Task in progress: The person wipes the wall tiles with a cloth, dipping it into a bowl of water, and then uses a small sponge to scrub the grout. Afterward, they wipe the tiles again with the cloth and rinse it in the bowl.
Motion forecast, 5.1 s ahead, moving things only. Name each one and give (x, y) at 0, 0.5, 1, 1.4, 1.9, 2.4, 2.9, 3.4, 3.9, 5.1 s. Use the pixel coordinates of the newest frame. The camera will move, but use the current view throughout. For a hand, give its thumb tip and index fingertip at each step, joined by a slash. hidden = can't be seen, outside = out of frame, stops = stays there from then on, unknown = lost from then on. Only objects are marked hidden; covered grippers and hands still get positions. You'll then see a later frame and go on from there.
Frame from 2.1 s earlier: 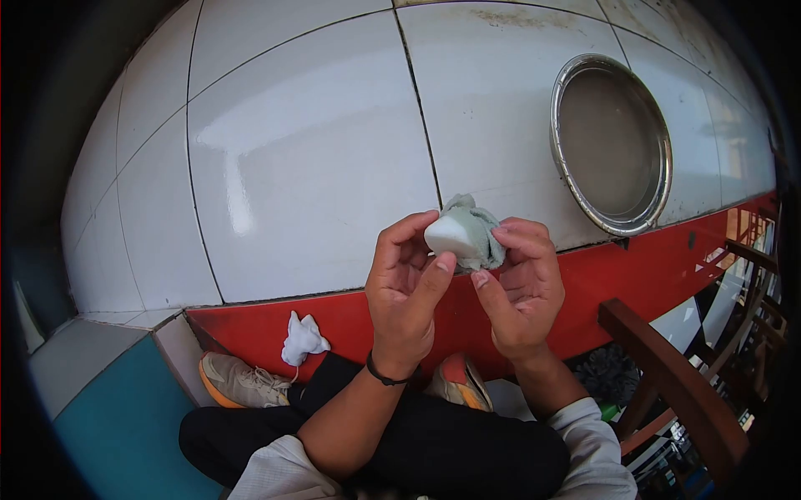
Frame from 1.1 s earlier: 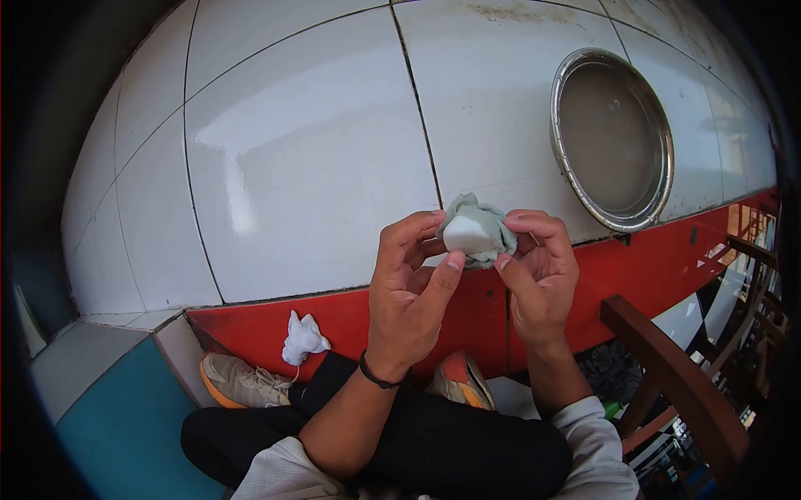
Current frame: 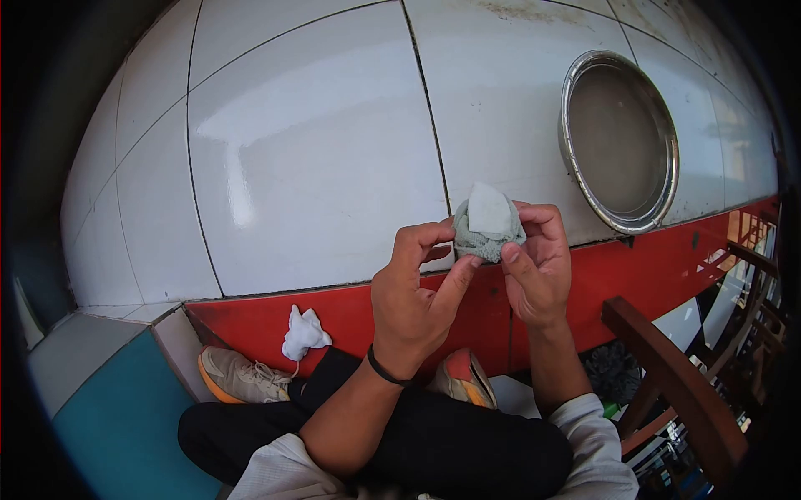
pale green cloth with small white sponge: (488, 224) (474, 229) (471, 228) (476, 238) (479, 236) (467, 235) (475, 231) (478, 232) (450, 244) (330, 286)
left hand: (472, 260)/(444, 227) (456, 248)/(447, 238) (445, 248)/(439, 234) (463, 253)/(456, 218) (480, 273)/(463, 229) (467, 255)/(446, 235) (458, 255)/(449, 238) (448, 254)/(442, 240) (430, 295)/(413, 261) (231, 424)/(231, 396)
right hand: (505, 248)/(515, 207) (486, 244)/(497, 204) (478, 245)/(493, 211) (486, 249)/(497, 218) (489, 240)/(496, 211) (476, 262)/(476, 214) (477, 250)/(473, 208) (466, 248)/(473, 222) (443, 260)/(451, 223) (339, 301)/(318, 269)

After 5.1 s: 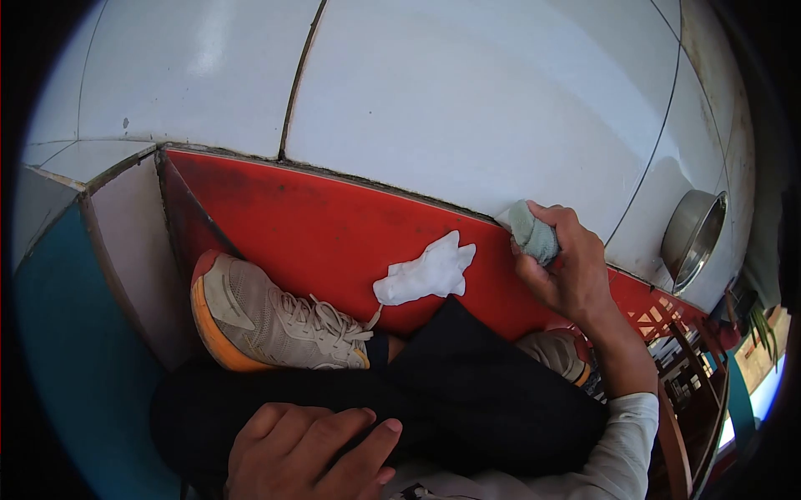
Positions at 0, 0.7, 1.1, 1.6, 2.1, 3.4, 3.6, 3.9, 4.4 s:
pale green cloth with small white sponge: (531, 232) (520, 224) (507, 220) (476, 203) (468, 205) (471, 208) (389, 183) (423, 192) (352, 171)
left hand: (385, 472)/(394, 423) (385, 451)/(387, 410) (385, 443)/(381, 402) (375, 444)/(357, 406) (380, 442)/(360, 402) (391, 459)/(372, 421) (394, 463)/(372, 424) (388, 472)/(365, 431) (387, 480)/(363, 433)
right hand: (523, 253)/(531, 206) (515, 247)/(511, 195) (505, 241)/(502, 195) (481, 226)/(489, 194) (481, 230)/(477, 188) (470, 232)/(473, 195) (403, 208)/(398, 167) (423, 214)/(420, 176) (366, 196)/(359, 160)

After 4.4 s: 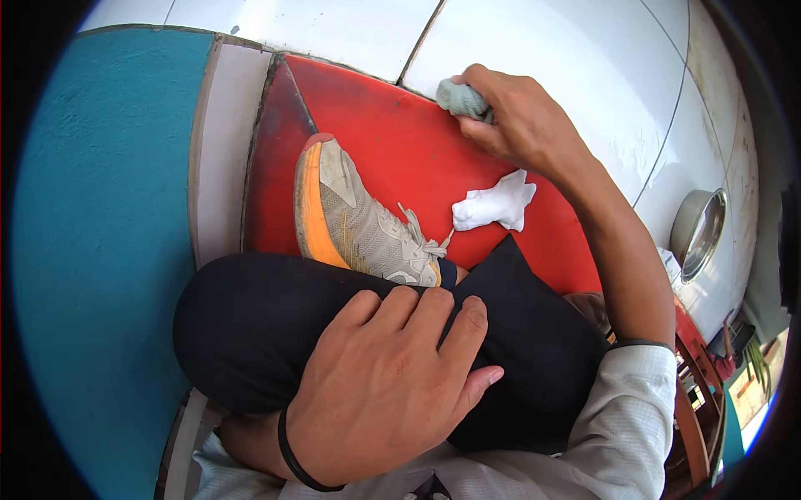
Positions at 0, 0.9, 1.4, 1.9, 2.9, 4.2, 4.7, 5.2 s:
pale green cloth with small white sponge: (463, 100) (456, 99) (477, 107) (477, 110) (493, 118) (515, 133) (488, 120) (480, 116)
left hand: (477, 381)/(463, 312) (495, 397)/(481, 319) (493, 384)/(474, 309) (483, 372)/(465, 301) (495, 378)/(474, 300) (482, 362)/(458, 287) (478, 354)/(458, 282) (477, 353)/(464, 285)
right hand: (470, 121)/(469, 93) (459, 116)/(461, 90) (487, 127)/(478, 94) (492, 130)/(476, 94) (494, 136)/(495, 105) (521, 153)/(516, 118) (500, 140)/(495, 108) (488, 133)/(484, 102)

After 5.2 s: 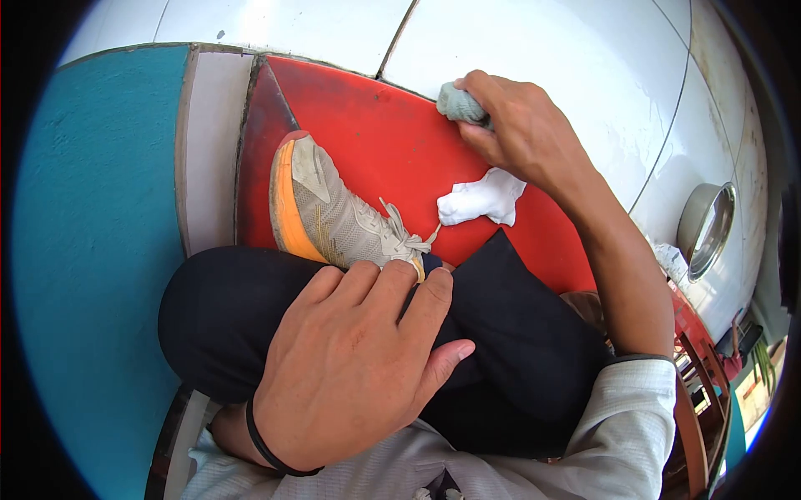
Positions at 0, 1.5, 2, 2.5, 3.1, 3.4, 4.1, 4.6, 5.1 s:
pale green cloth with small white sponge: (462, 105) (534, 144) (573, 173) (613, 208) (555, 158) (595, 182) (602, 189) (570, 168) (576, 175)
left hand: (449, 354)/(434, 283) (456, 350)/(437, 311) (451, 331)/(429, 296) (454, 318)/(437, 278) (463, 315)/(438, 273) (474, 320)/(475, 251) (546, 305)/(511, 276) (580, 343)/(581, 293) (577, 340)/(582, 288)
right hand: (471, 123)/(465, 90) (538, 166)/(542, 137) (577, 193)/(577, 160) (610, 224)/(616, 199) (559, 178)/(569, 159) (594, 197)/(597, 179) (606, 205)/(607, 182) (581, 190)/(578, 160) (583, 193)/(591, 174)

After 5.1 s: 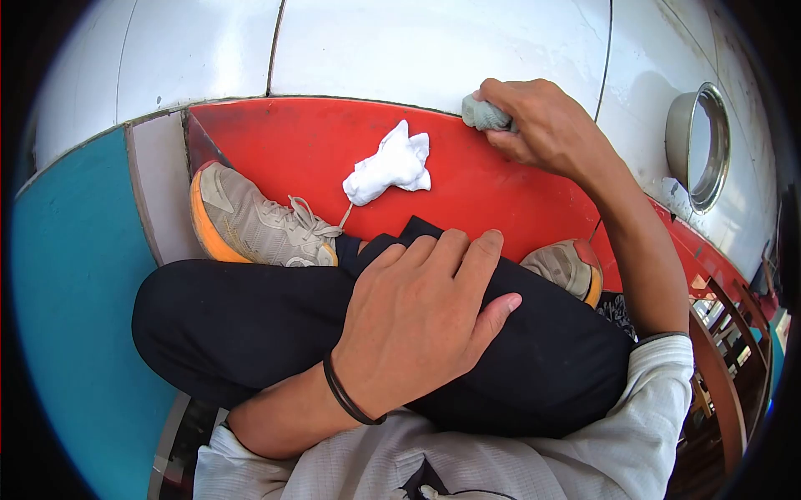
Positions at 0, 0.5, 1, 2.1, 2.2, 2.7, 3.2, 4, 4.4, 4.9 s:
pale green cloth with small white sponge: (484, 114) (454, 105) (500, 114) (542, 131) (545, 133) (542, 132) (647, 137) (636, 125) (628, 2) outside
left hand: (504, 304)/(491, 238) (502, 296)/(487, 239) (512, 267)/(490, 243) (506, 240)/(475, 216) (509, 241)/(480, 217) (509, 243)/(475, 217) (508, 242)/(482, 215) (526, 256)/(501, 218) (532, 254)/(518, 203) (511, 246)/(497, 192)
right hand: (501, 131)/(501, 107) (470, 122)/(471, 97) (506, 131)/(509, 113) (544, 148)/(551, 129) (549, 149)/(556, 131) (549, 149)/(549, 128) (636, 152)/(636, 133) (627, 133)/(637, 112) (625, 4)/(629, 2) outside

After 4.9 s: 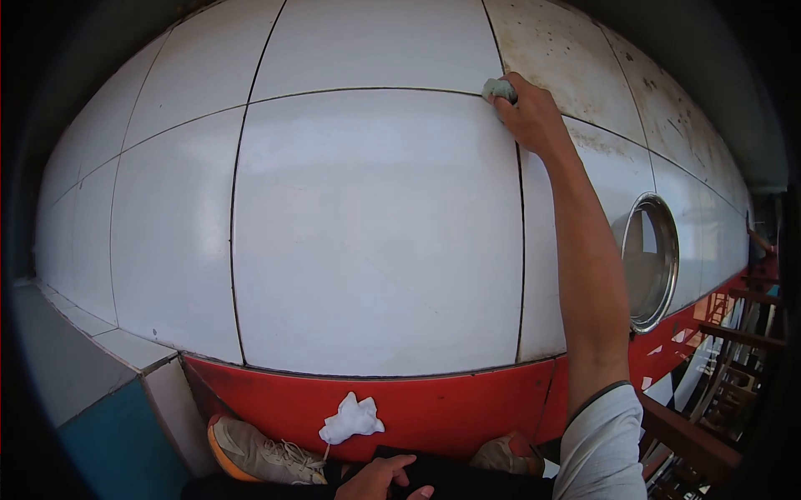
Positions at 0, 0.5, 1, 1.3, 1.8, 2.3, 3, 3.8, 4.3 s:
pale green cloth with small white sponge: (498, 90) (504, 92) (520, 95) (516, 95) (516, 94) (487, 90) (503, 97) (440, 86) (417, 85)
right hand: (499, 98)/(504, 90) (506, 98)/(508, 87) (517, 102)/(517, 87) (518, 104)/(514, 87) (516, 102)/(512, 86) (492, 100)/(490, 86) (506, 102)/(501, 85) (454, 98)/(447, 77) (435, 97)/(426, 76)

